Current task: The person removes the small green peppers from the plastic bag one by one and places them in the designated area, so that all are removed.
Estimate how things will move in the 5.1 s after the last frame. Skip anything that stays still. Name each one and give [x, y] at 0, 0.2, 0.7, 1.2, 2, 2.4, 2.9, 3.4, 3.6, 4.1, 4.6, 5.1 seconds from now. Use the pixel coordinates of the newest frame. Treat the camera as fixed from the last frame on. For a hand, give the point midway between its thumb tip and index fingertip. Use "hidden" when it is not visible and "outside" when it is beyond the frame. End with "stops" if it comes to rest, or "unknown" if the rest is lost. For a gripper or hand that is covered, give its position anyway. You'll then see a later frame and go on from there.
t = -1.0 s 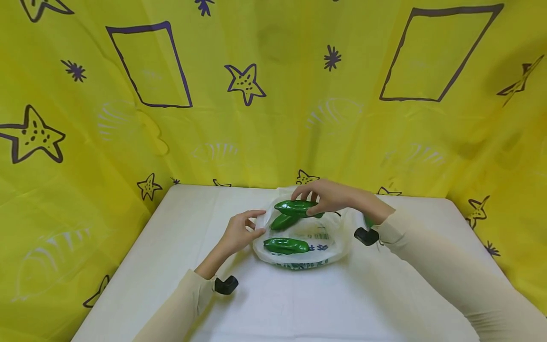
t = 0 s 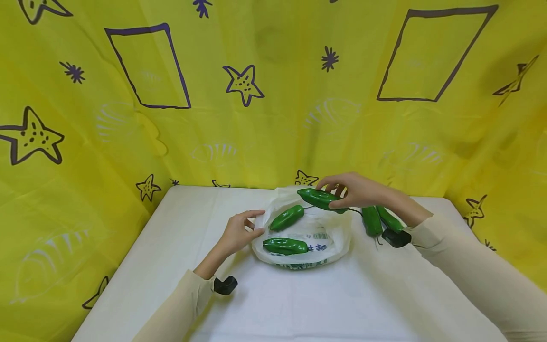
green pepper: [321, 199] [329, 199] [346, 194] [363, 194] [397, 199] [403, 204] [408, 212] [409, 219] stops
right hand: [327, 200] [334, 199] [353, 194] [371, 196] [403, 199] [409, 204] [413, 214] [412, 218] stops

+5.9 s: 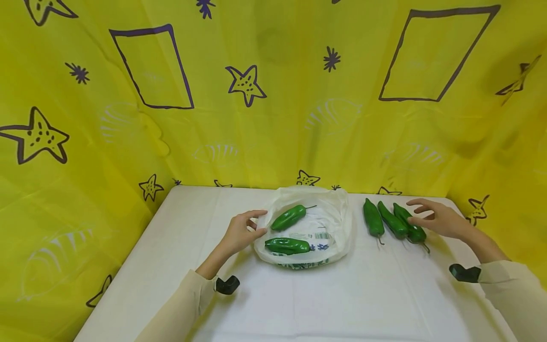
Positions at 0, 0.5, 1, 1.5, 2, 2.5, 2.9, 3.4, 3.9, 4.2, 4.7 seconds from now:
right hand: [412, 214] [404, 204] [390, 197] [374, 196] [357, 196] [338, 198] [323, 202] [307, 210] [294, 224] [289, 228] [286, 239]

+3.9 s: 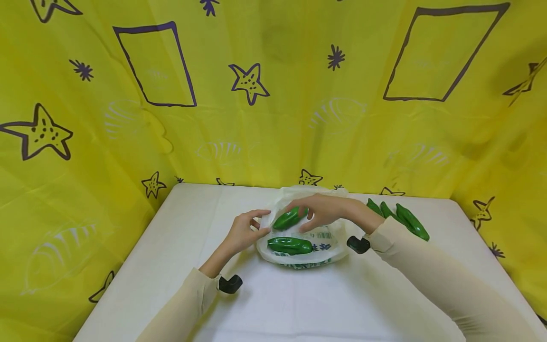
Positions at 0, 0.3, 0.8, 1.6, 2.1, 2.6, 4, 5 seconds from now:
green pepper: [290, 245] [290, 245] [290, 245] [290, 246] [290, 246] [290, 246] [293, 226] [300, 206]
right hand: [296, 223] [291, 227] [288, 238] [286, 243] [286, 244] [286, 243] [291, 225] [301, 204]

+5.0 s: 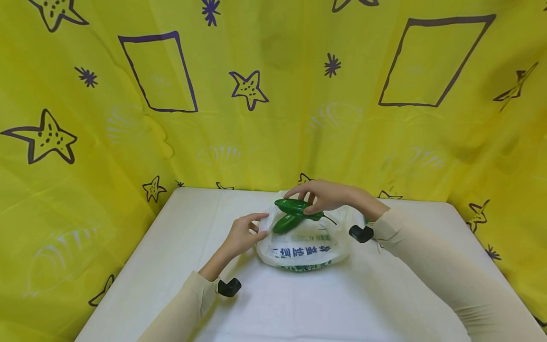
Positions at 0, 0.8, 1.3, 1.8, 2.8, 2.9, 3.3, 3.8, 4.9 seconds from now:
green pepper: [298, 209] [315, 203] [335, 206] [356, 212] [387, 230] [389, 232] [397, 245] [398, 258] [396, 272]
right hand: [300, 207] [316, 200] [336, 202] [357, 209] [391, 226] [393, 229] [398, 239] [403, 251] [398, 266]

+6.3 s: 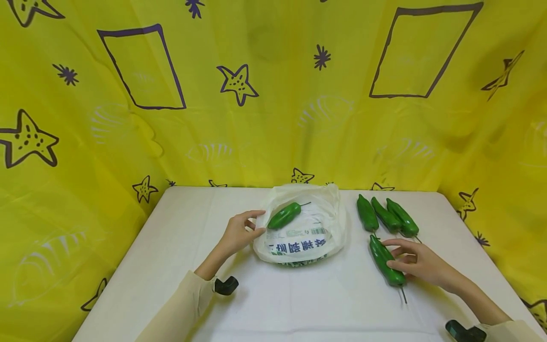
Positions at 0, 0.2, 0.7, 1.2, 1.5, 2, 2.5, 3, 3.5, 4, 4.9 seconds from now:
right hand: [389, 255] [389, 255] [393, 254] [396, 248] [396, 241] [389, 232] [369, 218] [345, 211] [321, 211] [302, 212] [288, 217]

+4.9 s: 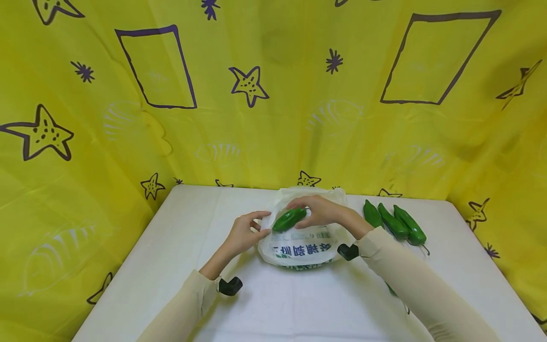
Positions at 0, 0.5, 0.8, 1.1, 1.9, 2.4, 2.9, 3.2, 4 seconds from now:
green pepper: [290, 219] [290, 219] [289, 219] [290, 221] [290, 226] [291, 226] [292, 222] [292, 218] [297, 206]
right hand: [295, 220] [293, 220] [292, 222] [293, 221] [293, 225] [294, 225] [295, 221] [295, 218] [301, 206]

